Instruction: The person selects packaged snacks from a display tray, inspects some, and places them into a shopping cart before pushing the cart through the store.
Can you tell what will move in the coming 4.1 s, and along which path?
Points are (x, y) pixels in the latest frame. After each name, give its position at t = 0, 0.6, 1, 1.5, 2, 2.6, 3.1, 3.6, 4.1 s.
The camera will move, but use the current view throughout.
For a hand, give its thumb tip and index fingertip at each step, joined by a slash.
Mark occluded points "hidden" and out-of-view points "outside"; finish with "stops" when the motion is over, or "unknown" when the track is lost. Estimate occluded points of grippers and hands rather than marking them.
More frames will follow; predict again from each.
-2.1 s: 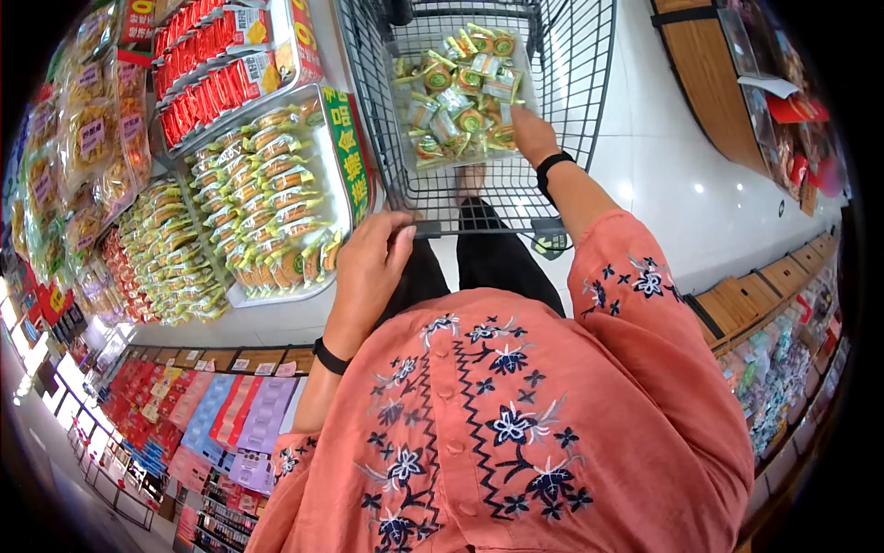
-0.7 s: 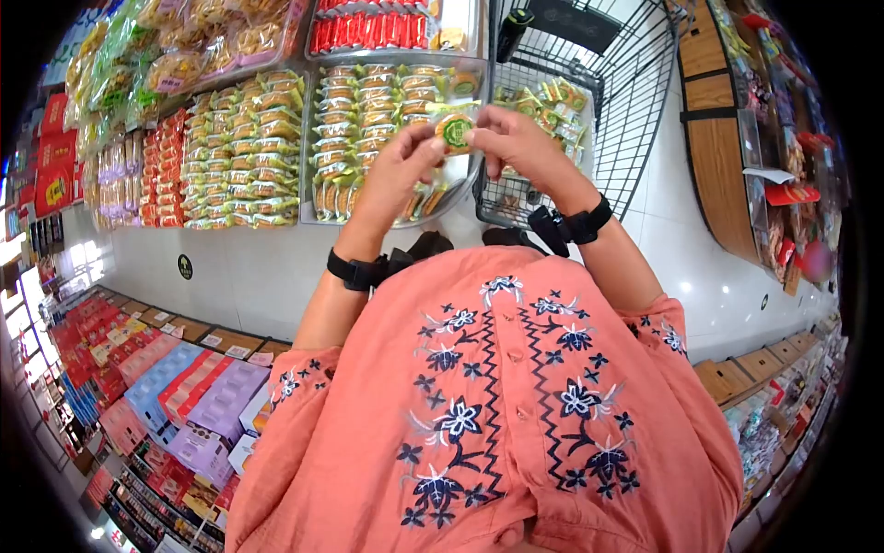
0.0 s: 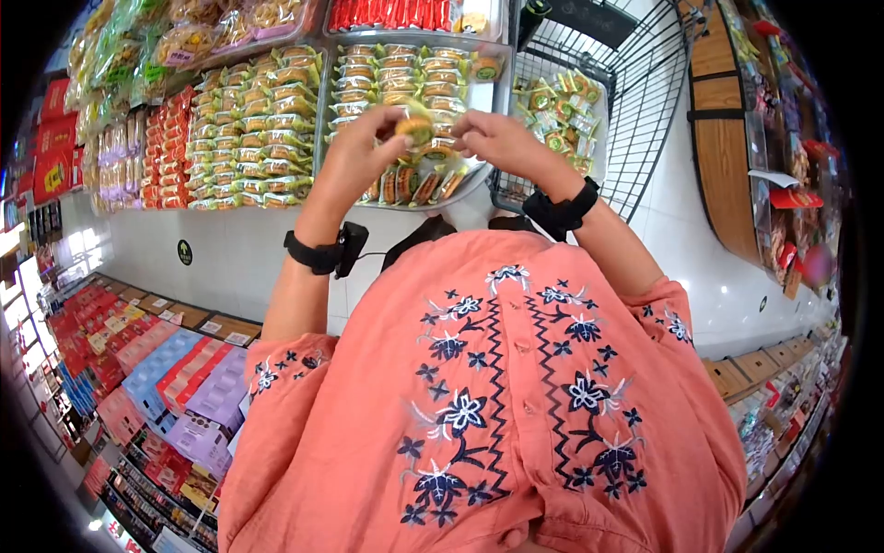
left hand: (407, 138)/(402, 115) (420, 171)/(428, 152) (424, 164)/(431, 154) (429, 165)/(437, 153) (426, 165)/(434, 154) (428, 189)/(430, 181) (418, 186)/(423, 179) (445, 186)/(442, 170) (445, 180)/(444, 165)
right hand: (461, 135)/(457, 133) (458, 143)/(452, 136) (460, 147)/(451, 136) (461, 156)/(457, 145) (460, 152)/(453, 144) (473, 173)/(472, 169) (459, 183)/(454, 178) (455, 172)/(445, 169) (540, 128)/(524, 124)

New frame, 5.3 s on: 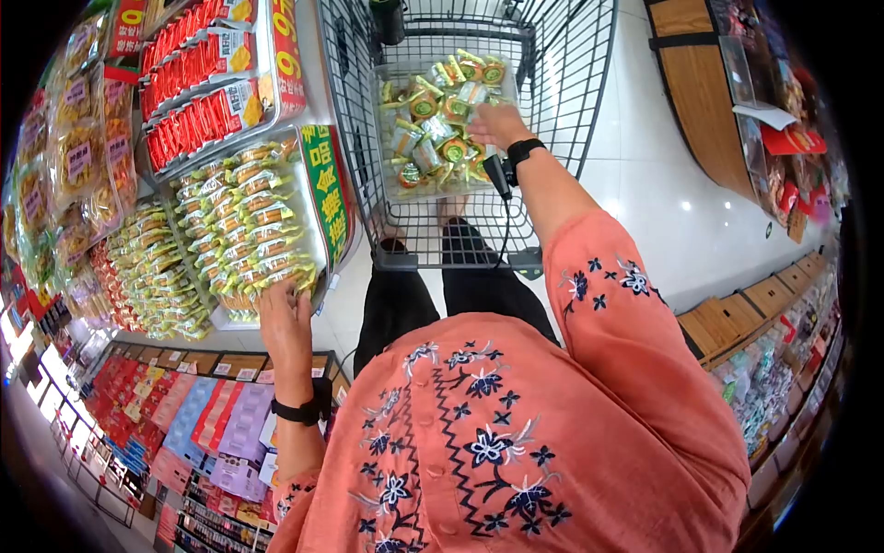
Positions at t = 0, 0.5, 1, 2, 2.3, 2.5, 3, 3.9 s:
round cake in green-edged clear wrapper: hidden (461, 114) (308, 282) (274, 320) hidden hidden hidden hidden
round cake in green-edged clear wrapper: hidden hidden (339, 300) (263, 286) (283, 296) (284, 293) hidden hidden
left hand: (302, 297)/(293, 286) (293, 295)/(283, 285) (295, 317)/(272, 279) (276, 319)/(272, 303) (307, 303)/(301, 293) (296, 309)/(293, 304) (291, 308)/(290, 295) (293, 305)/(292, 290)
right hand: (476, 106)/(477, 112) (479, 103)/(472, 110) (349, 255)/(377, 287) (275, 312)/(284, 286) (304, 300)/(296, 293) (304, 294)/(294, 288) (298, 298)/(300, 289) (307, 288)/(301, 278)

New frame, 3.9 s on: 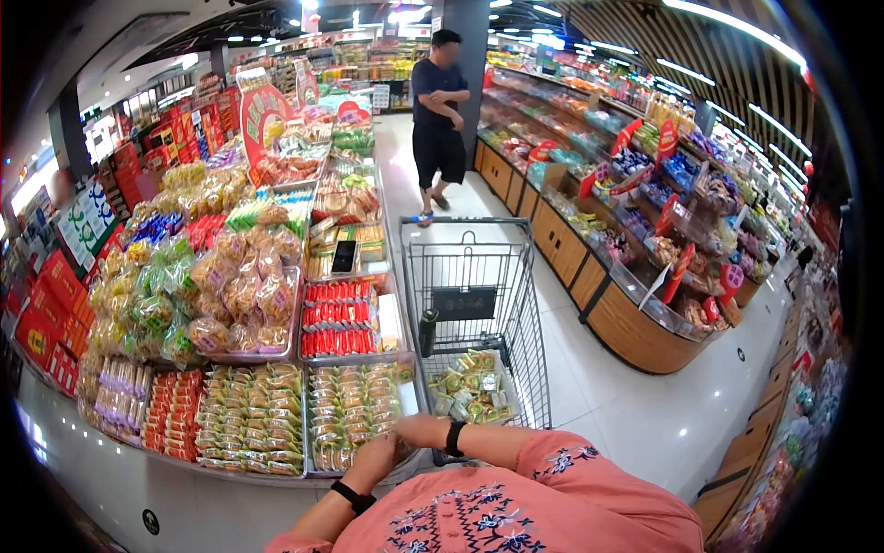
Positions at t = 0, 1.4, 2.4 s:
left hand: (395, 447)/(394, 441) (413, 446)/(409, 429) (417, 440)/(414, 437)
right hand: (406, 439)/(401, 435) (449, 420)/(446, 419) (554, 408)/(549, 408)

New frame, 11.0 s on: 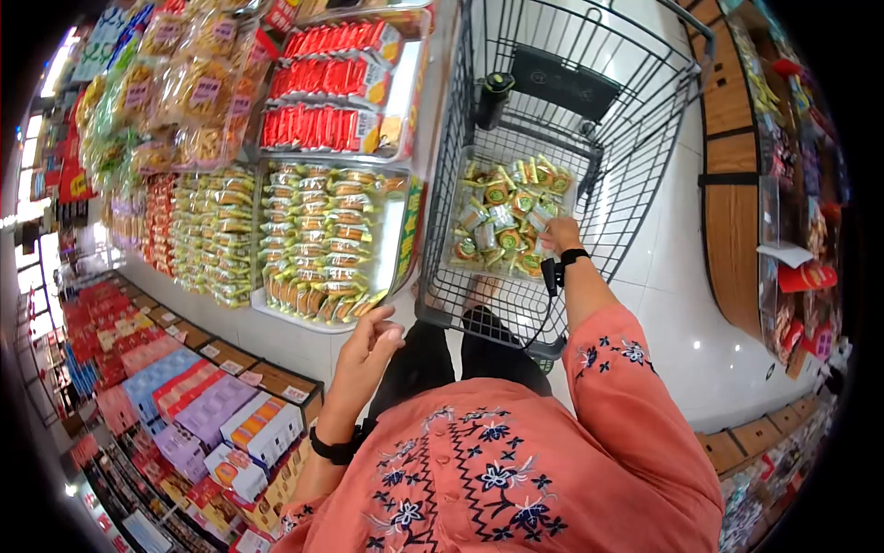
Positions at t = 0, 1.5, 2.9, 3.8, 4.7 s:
round cake in green-edged clear wrapper: (544, 228) (341, 249) (396, 198) stops
left hand: (394, 333)/(392, 311) (307, 266)/(333, 243) (384, 213)/(384, 193) (382, 207)/(392, 196) (382, 201)/(388, 195)
right hand: (546, 219)/(547, 219) (347, 271)/(353, 240) (411, 255)/(415, 240) (418, 257)/(422, 244) (438, 266)/(440, 260)

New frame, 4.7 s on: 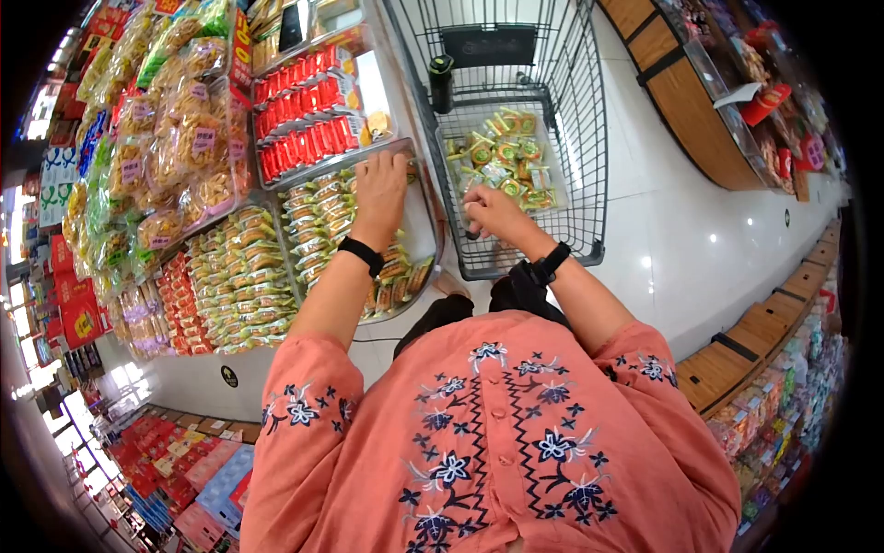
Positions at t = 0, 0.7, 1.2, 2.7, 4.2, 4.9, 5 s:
round cake in green-edged clear wrapper: hidden hidden hidden (504, 154) (394, 222) (402, 180) (404, 180)
left hand: (397, 174)/(400, 166) (399, 195)/(388, 177) (398, 186)/(394, 169) (435, 213)/(425, 200) (388, 230)/(387, 222) (400, 192)/(386, 181) (403, 192)/(390, 179)
right hand: (467, 207)/(465, 205) (519, 167)/(517, 172) (520, 158)/(518, 159) (504, 147)/(506, 153) (436, 235)/(436, 230) (462, 226)/(459, 222) (465, 225)/(462, 220)

